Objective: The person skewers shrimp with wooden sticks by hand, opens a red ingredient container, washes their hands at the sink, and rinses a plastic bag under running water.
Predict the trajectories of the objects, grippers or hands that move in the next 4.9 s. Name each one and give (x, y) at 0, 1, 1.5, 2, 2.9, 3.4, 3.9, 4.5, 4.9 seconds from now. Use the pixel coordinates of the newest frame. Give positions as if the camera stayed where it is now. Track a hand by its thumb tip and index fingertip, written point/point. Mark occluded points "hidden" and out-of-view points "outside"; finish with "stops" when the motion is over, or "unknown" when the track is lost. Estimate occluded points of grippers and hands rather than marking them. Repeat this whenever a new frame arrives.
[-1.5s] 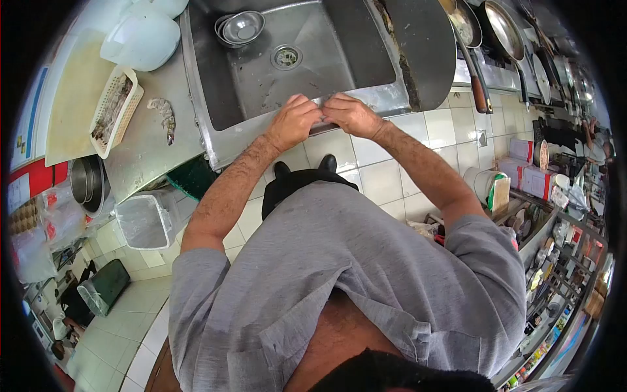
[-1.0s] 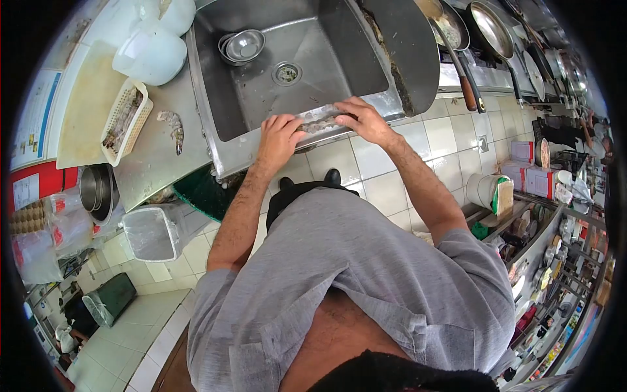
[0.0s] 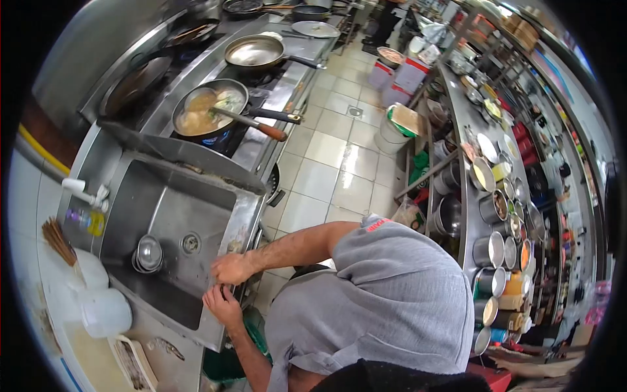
raw peeled shrimp: (226, 282) (223, 279) (225, 269) (225, 265) (228, 260) stops
left hand: (225, 286)/(219, 284) (222, 289)/(217, 285) (228, 271)/(223, 269) (229, 271)/(224, 269) (234, 261)/(228, 256) (232, 269)/(226, 264) (232, 268)/(228, 266) (233, 265)/(227, 261) (230, 265)/(227, 261)
right hand: (229, 284)/(224, 280) (233, 270)/(227, 268) (230, 268)/(226, 265) (232, 260)/(222, 254) (236, 254)/(227, 252) (235, 264)/(227, 260) (234, 260)/(231, 259) stops

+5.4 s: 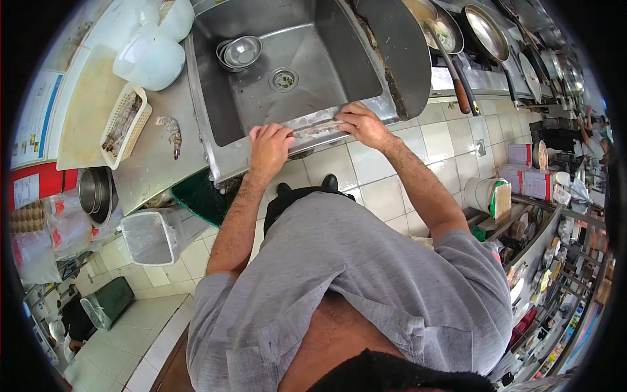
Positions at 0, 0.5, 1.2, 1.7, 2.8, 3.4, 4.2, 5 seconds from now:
raw peeled shrimp: (308, 130) (313, 130) (309, 132) (312, 129) (311, 131) (313, 134) (321, 123) (314, 130)
left hand: (294, 144)/(292, 130) (338, 128)/(337, 118) (337, 126)/(339, 115) (339, 128)/(337, 112) (312, 134)/(311, 129) (330, 129)/(330, 119) (321, 135)/(320, 119) (344, 125)/(345, 116)
right hand: (341, 129)/(338, 118) (345, 128)/(342, 116) (348, 123)/(345, 116) (346, 126)/(345, 112) (320, 133)/(318, 127) (336, 130)/(335, 121) (344, 129)/(340, 113) (352, 125)/(351, 115)

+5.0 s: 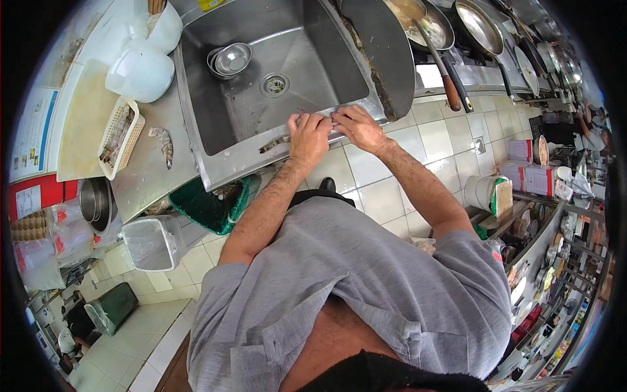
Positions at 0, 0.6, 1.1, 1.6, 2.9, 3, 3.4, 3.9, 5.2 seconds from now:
raw peeled shrimp: (299, 136) (299, 135) (295, 137) (310, 127) (300, 131) (302, 132) (295, 135) (295, 134) (134, 137)
left hand: (330, 130)/(330, 120) (328, 129)/(331, 118) (328, 132)/(329, 118) (308, 139)/(302, 117) (323, 133)/(321, 119) (321, 135)/(319, 122) (332, 126)/(334, 119) (331, 127)/(333, 121) (126, 157)/(121, 152)
right hand: (337, 129)/(336, 119) (342, 127)/(335, 117) (342, 127)/(335, 119) (343, 129)/(340, 113) (342, 127)/(339, 117) (342, 128)/(339, 118) (342, 126)/(340, 118) (340, 122)/(337, 115) (152, 112)/(152, 109)

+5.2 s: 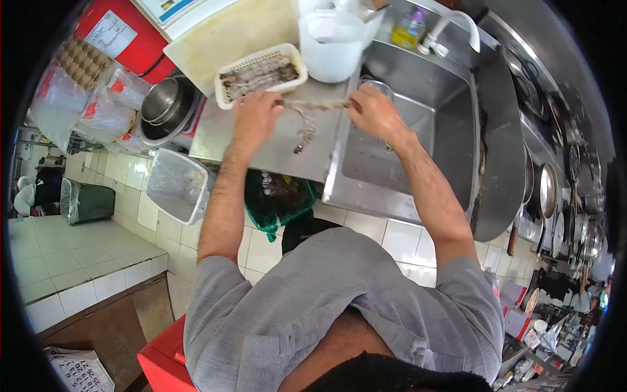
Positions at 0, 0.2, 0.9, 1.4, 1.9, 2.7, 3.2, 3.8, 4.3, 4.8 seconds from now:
raw peeled shrimp: (312, 105) (255, 73) (256, 75) hidden hidden hidden hidden hidden hidden hidden
raw peeled shrimp: (308, 128) (308, 128) (308, 128) (312, 117) (422, 198) (414, 210) (414, 213) (427, 215) stops
left hand: (282, 111)/(281, 101) (230, 85)/(226, 77) (295, 114)/(288, 101) (321, 121)/(313, 107) (417, 202)/(416, 193) (415, 213)/(417, 207) (414, 213)/(417, 208) (425, 217)/(429, 211) stops
right hand: (354, 107)/(352, 102) (289, 66)/(289, 62) (295, 73)/(293, 62) (389, 166)/(392, 152) (423, 212)/(424, 196) (421, 218)/(424, 212) (419, 218)/(420, 213) (432, 222)/(437, 213) (429, 222)/(432, 216) (429, 222)/(429, 218)

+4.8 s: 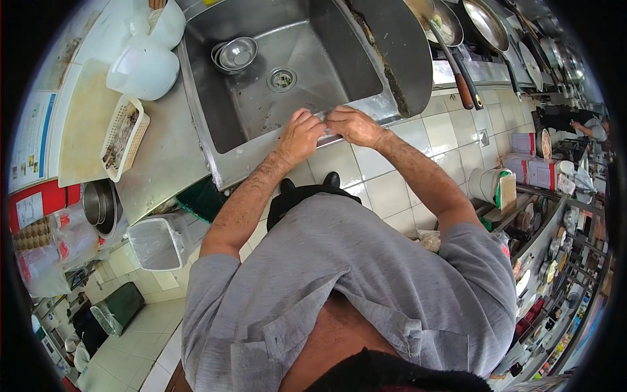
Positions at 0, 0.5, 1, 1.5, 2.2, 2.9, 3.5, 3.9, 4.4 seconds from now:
left hand: (323, 135)/(323, 128) (302, 144)/(301, 128) (330, 136)/(329, 122) (327, 136)/(327, 129) (310, 141)/(307, 129) (345, 127)/(344, 118) (346, 126)/(344, 117) (318, 134)/(318, 126) (317, 137)/(317, 130)
right hand: (335, 132)/(331, 129) (344, 133)/(340, 122) (340, 133)/(338, 120) (338, 131)/(336, 127) (349, 131)/(344, 117) (353, 126)/(350, 115) (353, 126)/(351, 114) (327, 140)/(324, 122) (326, 136)/(323, 133)

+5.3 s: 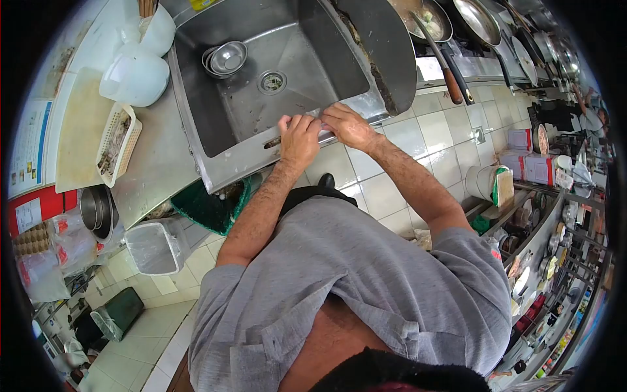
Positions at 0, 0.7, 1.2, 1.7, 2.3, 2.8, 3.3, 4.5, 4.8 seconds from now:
raw peeled shrimp: (305, 134) (305, 125) (305, 127) (307, 125) (306, 122) (303, 125) (305, 127) (320, 105) (248, 98)
left hand: (318, 130)/(319, 123) (289, 141)/(286, 131) (340, 124)/(338, 115) (336, 124)/(339, 116) (340, 125)/(340, 117) (335, 128)/(338, 120) (336, 126)/(337, 115) (307, 101)/(304, 90) (214, 100)/(209, 92)
right hand: (326, 129)/(325, 123) (343, 128)/(339, 113) (347, 124)/(346, 118) (353, 124)/(347, 117) (349, 125)/(343, 117) (347, 118)/(342, 113) (351, 120)/(345, 110) (331, 128)/(319, 99) (282, 111)/(273, 95)

